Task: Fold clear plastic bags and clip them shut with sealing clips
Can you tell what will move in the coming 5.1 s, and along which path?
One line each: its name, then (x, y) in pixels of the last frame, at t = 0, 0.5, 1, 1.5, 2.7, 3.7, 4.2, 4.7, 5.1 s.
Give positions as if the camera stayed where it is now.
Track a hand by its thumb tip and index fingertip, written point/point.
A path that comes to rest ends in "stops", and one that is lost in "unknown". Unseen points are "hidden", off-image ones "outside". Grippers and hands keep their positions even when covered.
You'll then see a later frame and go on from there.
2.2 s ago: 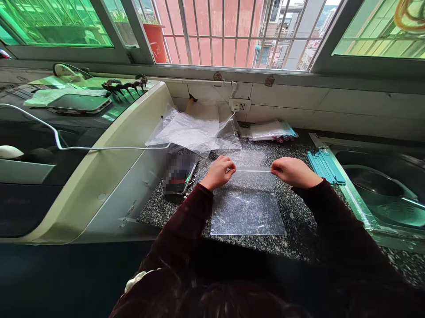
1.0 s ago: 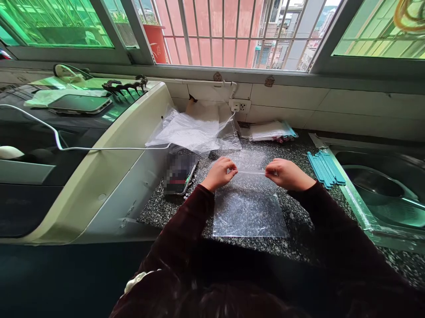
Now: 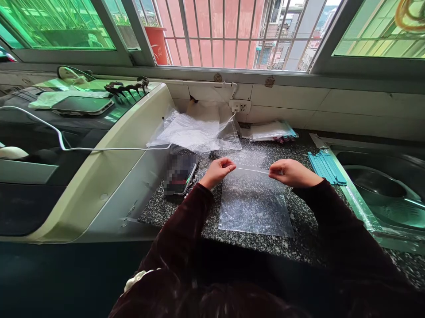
clear plastic zip bag: (254, 201) (256, 196) (255, 197) (254, 200) (252, 208) (262, 158) (263, 150) (259, 161) (258, 162)
left hand: (239, 166)/(234, 168) (238, 164)/(233, 166) (241, 167)/(236, 170) (238, 164)/(234, 166) (242, 168)/(237, 170) (234, 162)/(235, 163) (240, 167)/(240, 163) (234, 159)/(229, 166) (232, 158)/(226, 160)
right hand: (270, 173)/(274, 179) (273, 170)/(279, 176) (268, 171)/(271, 175) (269, 170)/(272, 176) (263, 176)/(265, 178) (293, 146)/(292, 150) (295, 148)/(295, 153) (294, 159)/(294, 168) (287, 168)/(290, 166)

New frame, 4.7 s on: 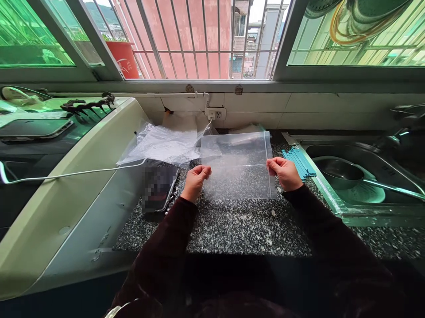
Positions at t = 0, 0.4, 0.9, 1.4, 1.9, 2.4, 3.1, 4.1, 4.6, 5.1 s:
clear plastic zip bag: (236, 165) (235, 166) (235, 180) (240, 183) (242, 190) (241, 200) (234, 221) (230, 228) (228, 222) (229, 222)
left hand: (212, 166)/(209, 173) (210, 166)/(205, 168) (208, 171)/(205, 169) (205, 169)/(209, 173) (219, 178)/(214, 187) (230, 197)/(225, 201) (241, 197)/(233, 204) (234, 186)/(225, 192) (228, 179)/(218, 187) (229, 179)/(221, 187)
right hand: (266, 159)/(268, 167) (262, 168)/(265, 166) (260, 171)/(263, 170) (266, 164)/(264, 166) (261, 168)/(262, 163) (258, 174)/(258, 169) (246, 184)/(246, 179) (242, 191)/(246, 195) (243, 188)/(245, 189) (245, 184)/(249, 189)

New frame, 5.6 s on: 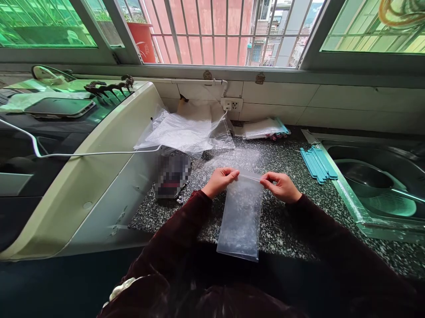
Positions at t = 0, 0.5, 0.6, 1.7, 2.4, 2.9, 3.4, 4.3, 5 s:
clear plastic zip bag: (241, 215) (240, 216) (240, 216) (237, 187) (239, 199) (249, 206) (244, 203) (240, 200) (236, 204)
blue sealing clip: hidden hidden hidden hidden hidden hidden hidden (303, 163) (271, 161)
left hand: (241, 172)/(236, 181) (243, 173)/(236, 180) (243, 174)/(236, 179) (220, 154)/(217, 162) (231, 161)/(227, 169) (243, 173)/(240, 178) (239, 171)/(236, 176) (232, 170)/(234, 172) (233, 173)/(232, 174)
right hand: (259, 180)/(263, 186) (259, 179)/(263, 186) (258, 179)/(263, 186) (248, 198)/(255, 203) (250, 187)/(253, 191) (258, 174)/(260, 179) (309, 165)/(311, 167) (298, 164)/(304, 168) (275, 167)/(278, 169)

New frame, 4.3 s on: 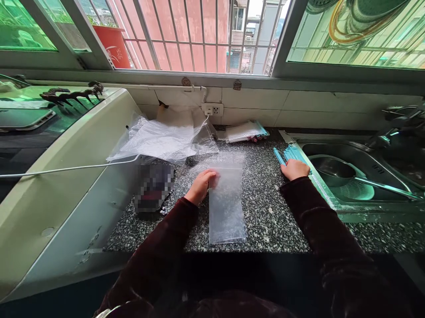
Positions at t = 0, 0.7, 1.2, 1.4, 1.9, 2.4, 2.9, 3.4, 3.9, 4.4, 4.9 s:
clear plastic zip bag: (226, 203) (223, 208) (219, 213) (219, 213) (221, 216) (223, 218) stops
blue sealing clip: (282, 162) (254, 162) (237, 173) (235, 171) (229, 179) (229, 180) (230, 183) (234, 180) stops
left hand: (216, 174)/(218, 176) (217, 177)/(217, 178) (221, 179)/(220, 181) (222, 179)/(218, 181) (222, 181)/(221, 183) (224, 177)/(221, 183) (230, 178)/(224, 185) (226, 185)/(226, 186) (221, 176)/(224, 182) (221, 171)/(223, 185) (221, 170)/(227, 184)
right hand: (278, 162)/(284, 166) (258, 167)/(261, 169) (244, 178)/(247, 178) (244, 179)/(246, 178) (239, 185)/(241, 183) (239, 186)/(240, 184) (233, 189)/(237, 184) (239, 183)/(241, 183) stops

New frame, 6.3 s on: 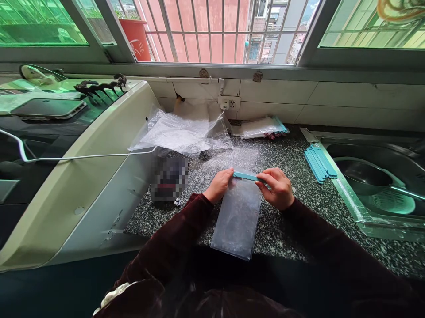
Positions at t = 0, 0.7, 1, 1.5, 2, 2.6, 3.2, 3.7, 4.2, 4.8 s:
clear plastic zip bag: (238, 216) (238, 215) (238, 215) (238, 214) (237, 212) (236, 209) (235, 206) (234, 203) stops
blue sealing clip: (250, 178) (252, 177) (253, 176) (256, 175) (262, 175) (270, 174) (274, 173) (272, 168) (270, 167) (269, 162)
left hand: (237, 166)/(235, 181) (236, 166)/(239, 180) (235, 167)/(238, 180) (234, 166)/(236, 180) (233, 164)/(234, 179) (231, 163)/(232, 177) (228, 161)/(230, 175) (225, 159)/(229, 172) (223, 158)/(226, 170) (222, 155)/(224, 168)
right hand: (257, 180)/(255, 177) (259, 179)/(258, 176) (260, 179)/(260, 175) (264, 177)/(263, 174) (269, 174)/(268, 172) (276, 171)/(276, 169) (281, 169)/(284, 167) (288, 167)/(289, 164) (292, 164)/(293, 160) (298, 160)/(297, 157)

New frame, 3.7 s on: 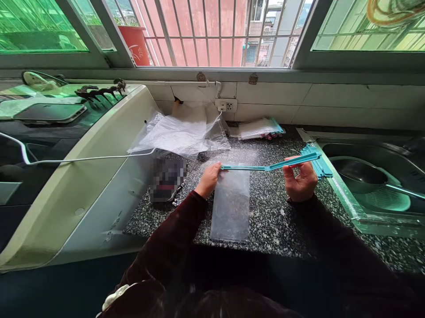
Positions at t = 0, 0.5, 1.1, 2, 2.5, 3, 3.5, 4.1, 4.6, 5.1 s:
blue sealing clip: (268, 168) (266, 166) (265, 162) (265, 163) (268, 170) (275, 167) (268, 168) (260, 174) (256, 173) (256, 174)
left hand: (222, 160)/(226, 173) (220, 159)/(223, 170) (219, 156)/(222, 169) (219, 158)/(222, 170) (224, 160)/(226, 174) (232, 174)/(231, 171) (231, 170)/(234, 169) (234, 167)/(228, 177) (228, 168)/(224, 171) (229, 167)/(223, 175)
right hand: (283, 166)/(284, 163) (287, 163)/(287, 159) (292, 159)/(291, 156) (274, 165)/(277, 159) (265, 173)/(265, 170) (269, 169)/(271, 166) (264, 169)/(265, 167) (258, 176)/(259, 174) (259, 176)/(259, 171) (262, 177)/(260, 173)

